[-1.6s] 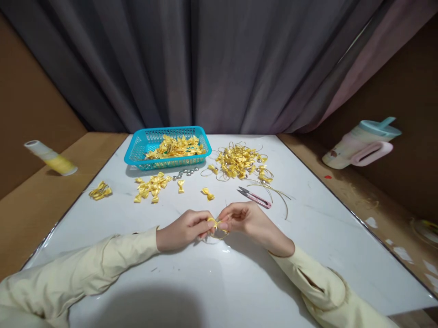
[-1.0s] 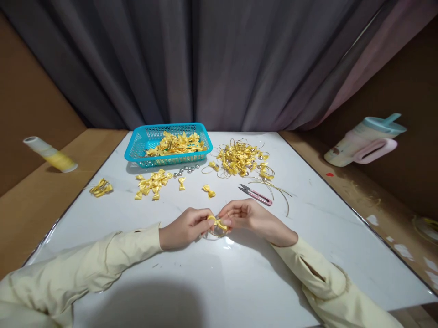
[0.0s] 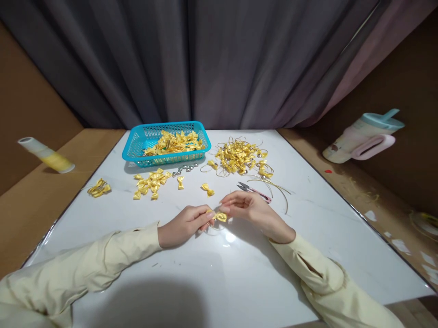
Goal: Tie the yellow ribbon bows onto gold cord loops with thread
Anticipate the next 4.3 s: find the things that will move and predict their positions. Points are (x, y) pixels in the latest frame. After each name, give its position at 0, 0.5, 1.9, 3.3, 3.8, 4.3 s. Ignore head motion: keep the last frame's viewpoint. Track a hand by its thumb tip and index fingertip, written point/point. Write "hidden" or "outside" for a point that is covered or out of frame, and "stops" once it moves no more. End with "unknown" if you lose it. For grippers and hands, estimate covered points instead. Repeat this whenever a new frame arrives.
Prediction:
yellow ribbon bow with gold cord loop: (219, 217) (219, 219) (217, 204) stops
left hand: (215, 213)/(212, 227) (215, 214)/(208, 229) (214, 205)/(209, 222) (217, 210)/(212, 224) (216, 209)/(207, 224) (215, 211)/(203, 223)
right hand: (222, 208)/(222, 204) (236, 189)/(234, 187) (214, 211)/(217, 223) (215, 214)/(213, 227) (216, 209)/(221, 210) (222, 211)/(226, 216)

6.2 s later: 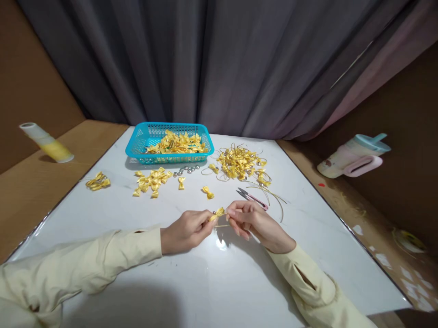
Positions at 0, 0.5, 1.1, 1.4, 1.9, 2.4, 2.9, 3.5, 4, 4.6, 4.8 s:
yellow ribbon bow with gold cord loop: (218, 214) (217, 228) (220, 232) (220, 225) (214, 208) (216, 211) (218, 210) (220, 209) (220, 207) (218, 203) (215, 201)
left hand: (214, 221)/(205, 231) (215, 233)/(206, 239) (217, 239)/(207, 245) (217, 232)/(210, 241) (212, 212)/(204, 222) (215, 214)/(205, 225) (217, 215)/(206, 226) (216, 212)/(208, 227) (218, 213)/(208, 225) (216, 207)/(210, 216) (215, 203)/(206, 213)
right hand: (225, 210)/(231, 222) (218, 225)/(224, 233) (221, 220)/(224, 229) (225, 215)/(227, 225) (218, 221)/(215, 219) (217, 224)/(215, 227) (217, 224)/(217, 230) (215, 219)/(221, 236) (216, 218)/(223, 236) (213, 216)/(218, 229) (219, 213)/(223, 209)

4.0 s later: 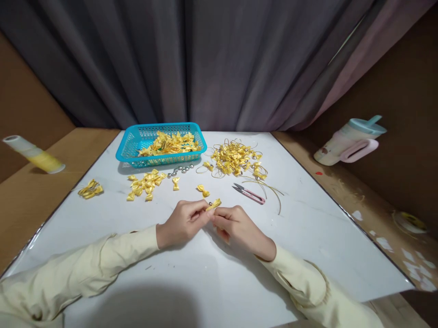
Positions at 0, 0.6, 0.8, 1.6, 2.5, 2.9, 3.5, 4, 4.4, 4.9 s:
yellow ribbon bow with gold cord loop: (214, 205) (212, 201) (209, 199) (211, 208) (216, 228) (215, 220) (216, 220) (217, 231) (217, 234) (220, 231)
left hand: (212, 211)/(203, 224) (210, 205)/(205, 215) (208, 201)/(201, 212) (213, 211)/(203, 224) (222, 230)/(211, 239) (219, 219)/(210, 230) (218, 218)/(209, 229) (220, 229)/(209, 238) (221, 234)/(211, 245) (223, 231)/(215, 243)
right hand: (210, 216)/(218, 233) (207, 214)/(213, 227) (212, 211)/(217, 207) (212, 217)/(223, 208) (213, 214)/(215, 203) (221, 196)/(229, 212) (210, 204)/(215, 223) (230, 183)/(242, 202) (232, 179)/(241, 197) (228, 183)/(221, 192)

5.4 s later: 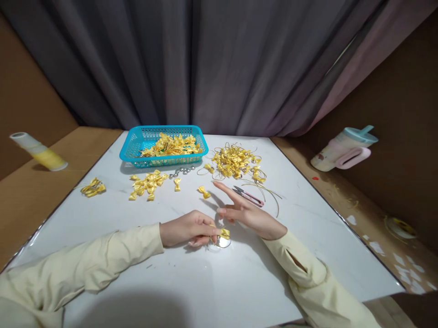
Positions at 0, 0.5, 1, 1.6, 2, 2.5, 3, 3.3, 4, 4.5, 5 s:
yellow ribbon bow with gold cord loop: (220, 233) (220, 235) (218, 231) (218, 231) (219, 225) (218, 220) (218, 224) (218, 226) (211, 205) (207, 200) (204, 199)
pink thread snips: (248, 196) (248, 196) (248, 196) (248, 196) (248, 196) (248, 196) (245, 195) (244, 195) (241, 194) (249, 197) (217, 202)
left hand: (223, 230)/(214, 243) (222, 232)/(213, 243) (221, 230)/(212, 241) (221, 229)/(212, 241) (219, 220)/(213, 235) (219, 215)/(216, 227) (218, 217)/(219, 220) (218, 220)/(219, 223) (211, 199)/(219, 198) (207, 191)/(215, 193) (208, 190)/(215, 191)
right hand: (220, 211)/(212, 185) (228, 233)/(205, 218) (224, 222)/(217, 232) (222, 222)/(217, 230) (223, 215)/(217, 212) (224, 209)/(216, 199) (220, 200)/(211, 183) (213, 193)/(206, 179) (248, 199)/(247, 202) (253, 196)/(250, 203) (217, 204)/(227, 218)

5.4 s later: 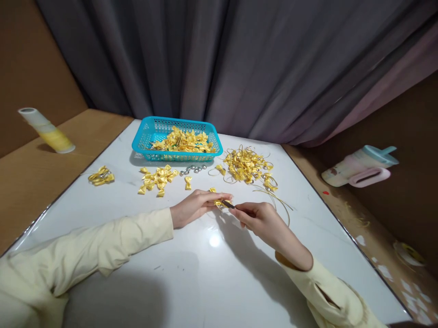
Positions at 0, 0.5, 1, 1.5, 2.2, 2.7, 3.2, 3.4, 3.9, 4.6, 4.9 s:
yellow ribbon bow with gold cord loop: (220, 204) (219, 204) (218, 204) (217, 206) (213, 218) (210, 216) (215, 208) (220, 206) (225, 206) (221, 194) (221, 191)
pink thread snips: (233, 207) (232, 206) (230, 206) (231, 207) (248, 207) (264, 217) stops
left hand: (226, 196)/(233, 197) (225, 196)/(234, 197) (227, 196)/(235, 197) (226, 197)/(234, 198) (216, 189)/(206, 201) (214, 215)/(209, 212) (227, 209)/(221, 217) (229, 207)/(226, 206) (228, 204)/(225, 198) (228, 189)/(229, 182) (224, 183)/(227, 177)
right hand: (231, 208)/(241, 226) (231, 207)/(236, 222) (226, 207)/(223, 212) (227, 205)/(226, 216) (250, 212)/(250, 206) (218, 214)/(212, 214) (226, 203)/(222, 198) (229, 198)/(223, 198) (241, 200)/(225, 194) (229, 199)/(222, 203) (237, 207)/(232, 208)

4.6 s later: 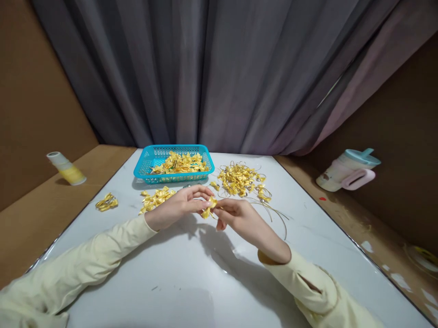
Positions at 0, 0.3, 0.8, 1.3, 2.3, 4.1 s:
yellow ribbon bow with gold cord loop: (209, 208) (206, 205) (207, 210) (211, 221) (216, 221) hidden
left hand: (212, 203)/(215, 196) (209, 197)/(213, 192) (210, 205)/(215, 199) (215, 219)/(219, 212) (217, 215)/(220, 212) (220, 244)/(218, 247)
right hand: (217, 212)/(211, 216) (218, 217)/(215, 219) (222, 216)/(216, 211) (228, 218)/(216, 205) (227, 208)/(217, 201) (126, 253)/(150, 243)

